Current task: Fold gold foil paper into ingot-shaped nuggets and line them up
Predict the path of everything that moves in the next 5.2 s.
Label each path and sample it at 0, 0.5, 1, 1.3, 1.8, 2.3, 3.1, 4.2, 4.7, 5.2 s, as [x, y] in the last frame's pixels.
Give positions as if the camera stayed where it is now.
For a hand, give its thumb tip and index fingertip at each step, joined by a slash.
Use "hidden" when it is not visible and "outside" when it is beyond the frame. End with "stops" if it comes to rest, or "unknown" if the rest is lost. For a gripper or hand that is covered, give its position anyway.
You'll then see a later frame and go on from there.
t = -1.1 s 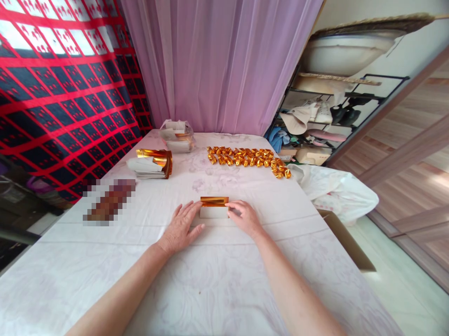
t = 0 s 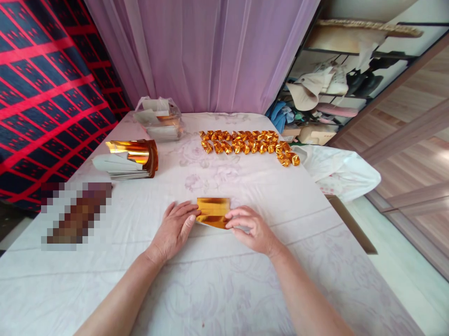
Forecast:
gold foil paper sheet with white back: [213, 213] [214, 217] [214, 217] [214, 217] [215, 217] [215, 219] [212, 213] [199, 216] [203, 211] [209, 219]
left hand: [194, 217]/[202, 213] [199, 227]/[202, 213] [200, 228]/[202, 213] [199, 228]/[202, 214] [200, 229]/[202, 214] [198, 228]/[202, 213] [214, 239]/[219, 222] [199, 228]/[201, 219] [182, 215]/[183, 212] [192, 220]/[193, 216]
right hand: [234, 228]/[226, 230] [230, 222]/[228, 227] [231, 210]/[228, 208] [231, 211]/[229, 203] [232, 212]/[231, 211] [233, 209]/[232, 212] [231, 209]/[234, 204] [216, 229]/[205, 221] [224, 215]/[222, 215] [225, 214]/[228, 223]

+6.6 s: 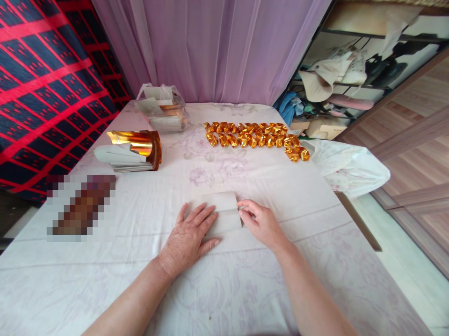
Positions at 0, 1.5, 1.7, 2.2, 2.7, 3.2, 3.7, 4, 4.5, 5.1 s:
left hand: [218, 241]/[218, 215] [217, 236]/[218, 214] [217, 236]/[220, 217] [216, 236]/[218, 219] [214, 233]/[217, 220] [212, 229]/[214, 220] [210, 219]/[212, 219] [211, 219]/[210, 219] [208, 213]/[208, 215] [208, 215]/[213, 205]
right hand: [241, 211]/[236, 206] [246, 219]/[230, 213] [245, 219]/[229, 214] [241, 217]/[232, 217] [246, 220]/[231, 205] [240, 223]/[231, 213] [237, 212]/[234, 214] [236, 211]/[235, 215] stops

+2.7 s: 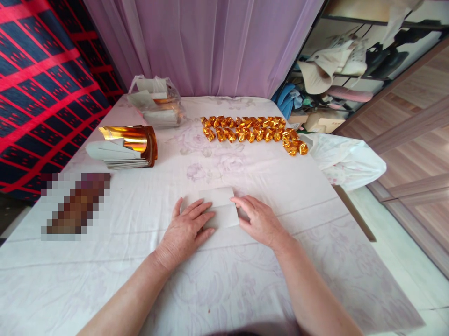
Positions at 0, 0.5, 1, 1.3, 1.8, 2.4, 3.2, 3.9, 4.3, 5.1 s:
left hand: [212, 229]/[215, 216] [210, 225]/[212, 216] [208, 215]/[209, 215] [209, 215]/[208, 215] [206, 210]/[206, 211] [206, 211]/[211, 201] [227, 236]/[226, 214] stops
right hand: [243, 215]/[228, 201] [237, 218]/[229, 209] [234, 207]/[231, 210] [233, 206]/[233, 211] [234, 205]/[235, 212] [233, 205]/[235, 211] [234, 205]/[236, 212] [234, 205]/[236, 205] [230, 207]/[234, 207] [237, 209]/[234, 209]

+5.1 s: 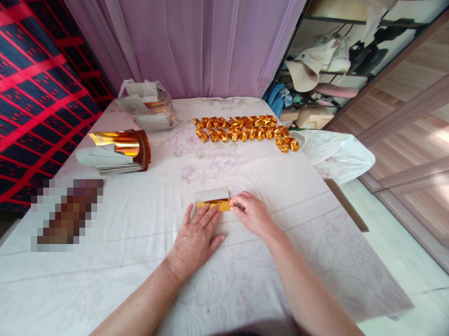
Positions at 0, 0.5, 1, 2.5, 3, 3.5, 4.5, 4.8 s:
left hand: [223, 234]/[222, 213] [223, 233]/[221, 213] [223, 233]/[222, 212] [193, 221]/[198, 215] [211, 231]/[212, 214] [193, 227]/[198, 216] [201, 228]/[199, 218] [200, 228]/[199, 217]
right hand: [233, 208]/[230, 208] [234, 205]/[230, 206] [224, 207]/[216, 205] [217, 211]/[214, 208] [224, 210]/[215, 208] [224, 209]/[215, 208] [229, 206]/[223, 208] [227, 205]/[221, 206]

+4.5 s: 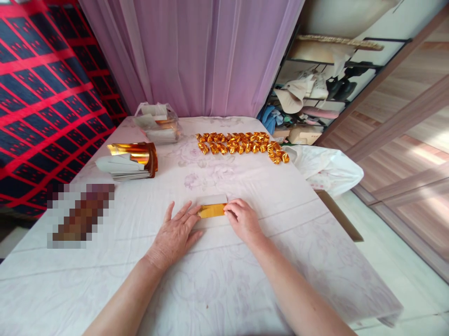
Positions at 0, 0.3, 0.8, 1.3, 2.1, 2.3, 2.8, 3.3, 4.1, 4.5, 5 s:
gold foil paper sheet with white back: [213, 206] [212, 207] [211, 206] [211, 206] [214, 195] [213, 194] stops
left hand: [202, 230]/[200, 221] [201, 230]/[200, 220] [203, 233]/[202, 220] [204, 233]/[205, 218] [212, 222]/[210, 207] [213, 213]/[211, 203] [212, 217]/[211, 208] [216, 219]/[213, 204] [216, 219]/[213, 202] [220, 222]/[216, 201] [206, 210]/[209, 204]
right hand: [227, 210]/[223, 213] [226, 210]/[220, 211] [214, 222]/[208, 212] [223, 222]/[219, 210] [216, 216]/[210, 199] [214, 214]/[209, 197] [218, 211]/[215, 192] [224, 206]/[222, 189] [219, 212]/[219, 191] stops

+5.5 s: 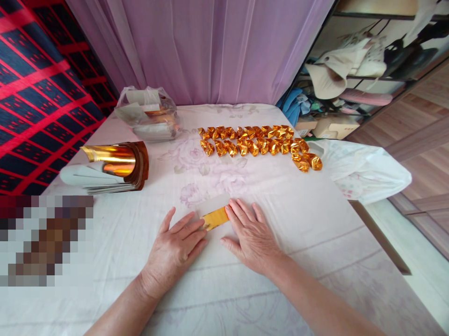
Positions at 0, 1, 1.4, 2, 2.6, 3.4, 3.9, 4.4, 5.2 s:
left hand: [204, 238]/[208, 233] [208, 233]/[211, 229] [208, 237]/[210, 227] [210, 234]/[211, 229] [204, 230]/[207, 227] [208, 237]/[210, 235] [211, 243]/[214, 229] [212, 243]/[214, 227] [210, 243]/[215, 224]
right hand: [223, 236]/[225, 208] [221, 232]/[213, 224] [221, 228]/[214, 225] [218, 231]/[216, 231] [222, 228]/[220, 233] [223, 226]/[224, 234] stops

